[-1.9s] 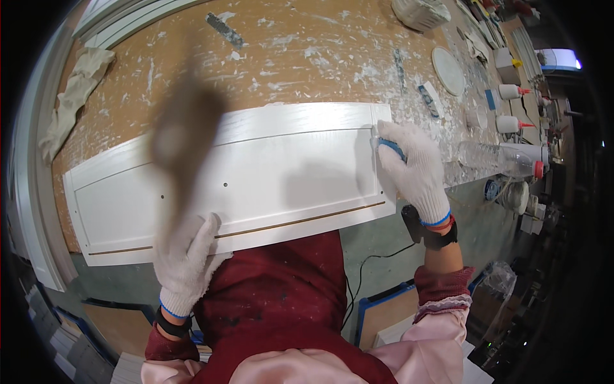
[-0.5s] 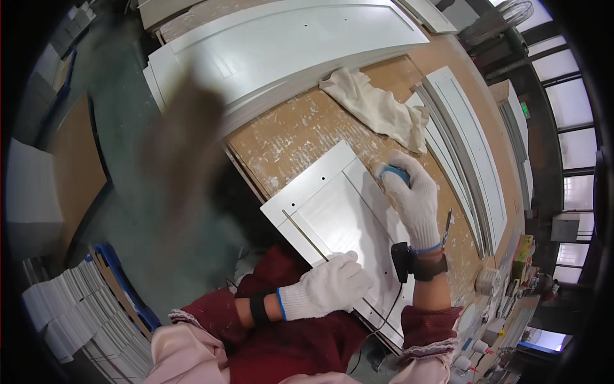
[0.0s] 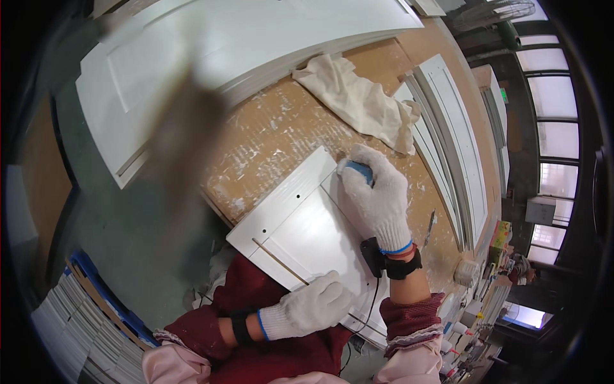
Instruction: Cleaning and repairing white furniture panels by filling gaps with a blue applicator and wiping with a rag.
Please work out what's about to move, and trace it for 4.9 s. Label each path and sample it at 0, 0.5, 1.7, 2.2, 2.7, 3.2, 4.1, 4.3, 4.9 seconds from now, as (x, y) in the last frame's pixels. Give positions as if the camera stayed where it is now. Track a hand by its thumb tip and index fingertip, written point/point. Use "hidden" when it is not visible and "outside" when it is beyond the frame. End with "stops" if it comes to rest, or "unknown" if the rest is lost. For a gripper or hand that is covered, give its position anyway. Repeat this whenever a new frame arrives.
blue applicator: (358, 171) (360, 166) (352, 181) (348, 187) (361, 147) (354, 145) (355, 148) (357, 138) (346, 194)
right hand: (349, 168)/(354, 153) (351, 165)/(357, 152) (337, 181)/(343, 169) (333, 185)/(342, 168) (342, 148)/(350, 134) (340, 144)/(348, 130) (340, 144)/(345, 128) (343, 140)/(349, 126) (329, 196)/(340, 172)

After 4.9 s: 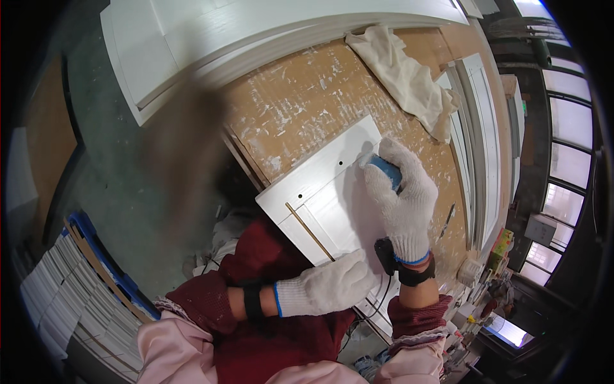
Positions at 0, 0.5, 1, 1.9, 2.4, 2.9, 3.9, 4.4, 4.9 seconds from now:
white drawer-front panel: (350, 219) (344, 219) (343, 225) (365, 230) (366, 233) stops
blue applicator: (384, 169) (370, 174) (354, 184) (299, 212) (276, 208) (352, 201) (328, 210) (301, 234) (330, 215)
left hand: (356, 287)/(362, 280) (354, 285)/(361, 278) (354, 286)/(359, 279) (361, 285)/(357, 280) (359, 285)/(362, 278) (343, 297)/(350, 290) (342, 301)/(355, 292) (346, 301)/(356, 291) (336, 312)/(341, 302)
right hand: (366, 169)/(380, 145) (358, 172)/(368, 153) (340, 188)/(350, 164) (292, 219)/(277, 181) (284, 212)/(252, 180) (333, 215)/(341, 170) (309, 214)/(324, 190) (287, 238)/(301, 206) (312, 225)/(322, 188)

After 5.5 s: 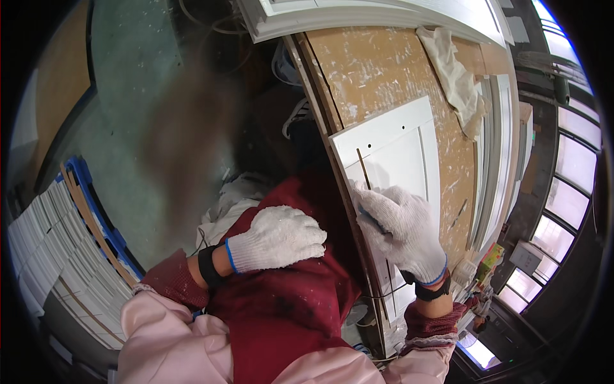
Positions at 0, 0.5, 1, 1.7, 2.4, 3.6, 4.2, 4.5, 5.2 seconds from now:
white drawer-front panel: (398, 209) (398, 209) (398, 209) (398, 209) (398, 209) (377, 235) (370, 229) (366, 219) (363, 191)
blue applicator: (370, 219) (385, 233) hidden hidden (363, 309) (368, 329) (370, 322) (377, 328) (406, 275)
left hand: (314, 252)/(314, 241) (312, 250)/(310, 240) (313, 245)/(310, 234) (315, 246)/(313, 233) (325, 253)/(328, 240) (357, 281)/(392, 281) (361, 287)/(391, 279) (361, 286)/(389, 280) (405, 299)/(402, 289)
right hand: (359, 219)/(352, 183) (373, 235)/(366, 204) (369, 222)/(357, 194) (374, 237)/(363, 215) (352, 313)/(366, 294) (366, 323)/(374, 322) (370, 318)/(379, 319) (374, 327)/(382, 325) (393, 280)/(425, 270)

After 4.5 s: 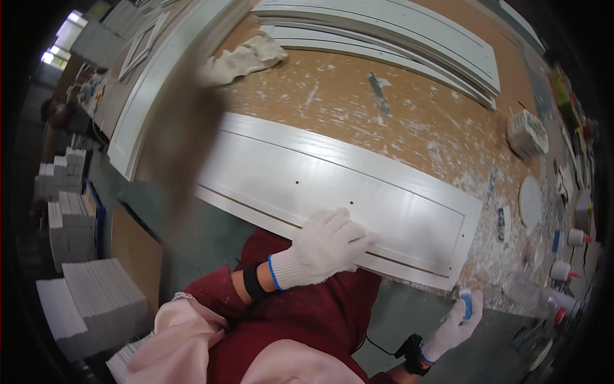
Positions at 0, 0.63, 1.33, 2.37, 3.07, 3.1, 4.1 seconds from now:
white drawer-front panel: (334, 197) (316, 179) (316, 179) (317, 187) (313, 190) stops
blue applicator: (466, 304) (316, 219) (214, 180) (217, 94) (216, 98) (217, 98) (221, 91)
left hand: (347, 265)/(372, 238) (326, 249)/(339, 239) (223, 185)/(228, 172) (275, 220)/(271, 187) (271, 216)/(271, 192) stops
right hand: (458, 305)/(475, 296) (315, 236)/(332, 196) (199, 107)/(206, 93) (216, 97)/(211, 88) stops

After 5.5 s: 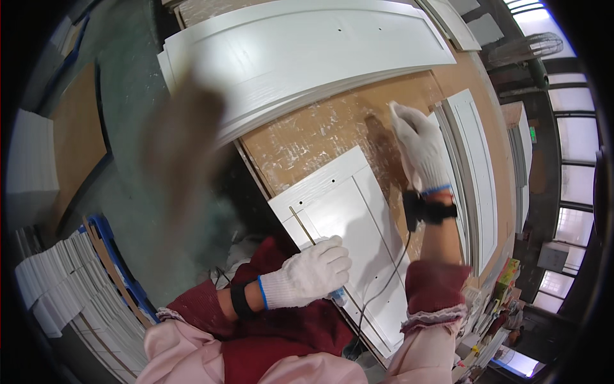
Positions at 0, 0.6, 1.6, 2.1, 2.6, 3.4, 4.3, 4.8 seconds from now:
white drawer-front panel: (353, 245) (341, 237) (345, 237) (337, 234) (346, 238) (346, 239) (356, 242) (353, 242)
cream rag: (403, 144) (412, 207) (387, 196) (408, 221) (384, 204) (397, 210) (398, 151) (386, 139)
right hand: (388, 115)/(387, 115) (356, 171)/(360, 171) (385, 163)/(382, 165) (363, 164)/(370, 166) (312, 199)/(320, 195) (325, 187)/(332, 182) (340, 178)/(335, 176) (335, 184)/(334, 183)

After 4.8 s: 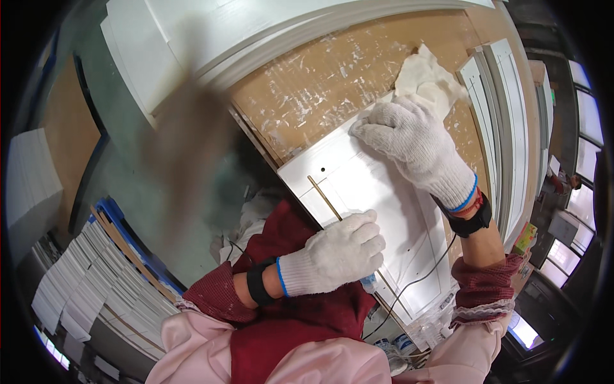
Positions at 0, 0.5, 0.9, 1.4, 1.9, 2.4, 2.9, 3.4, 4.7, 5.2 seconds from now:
cream rag: (427, 84) (419, 85) (428, 88) (412, 94) (402, 111) (383, 125) (372, 121) (387, 122) (401, 140) (409, 135)
left hand: (359, 260)/(360, 256) (357, 264)/(359, 259) (358, 263)/(360, 257) (357, 262)/(358, 255) (359, 256)/(361, 250) (360, 256)/(360, 252) (364, 255)/(367, 249) (370, 248)/(367, 238) (360, 261)/(358, 247) (355, 256)/(361, 246)
right hand: (361, 142)/(360, 140) (351, 154)/(351, 149) (357, 145)/(352, 143) (341, 155)/(337, 151) (333, 174)/(317, 167) (313, 198)/(292, 186) (300, 192)/(281, 180) (299, 150)/(286, 137) (312, 187)/(305, 178) (319, 181)/(313, 171)

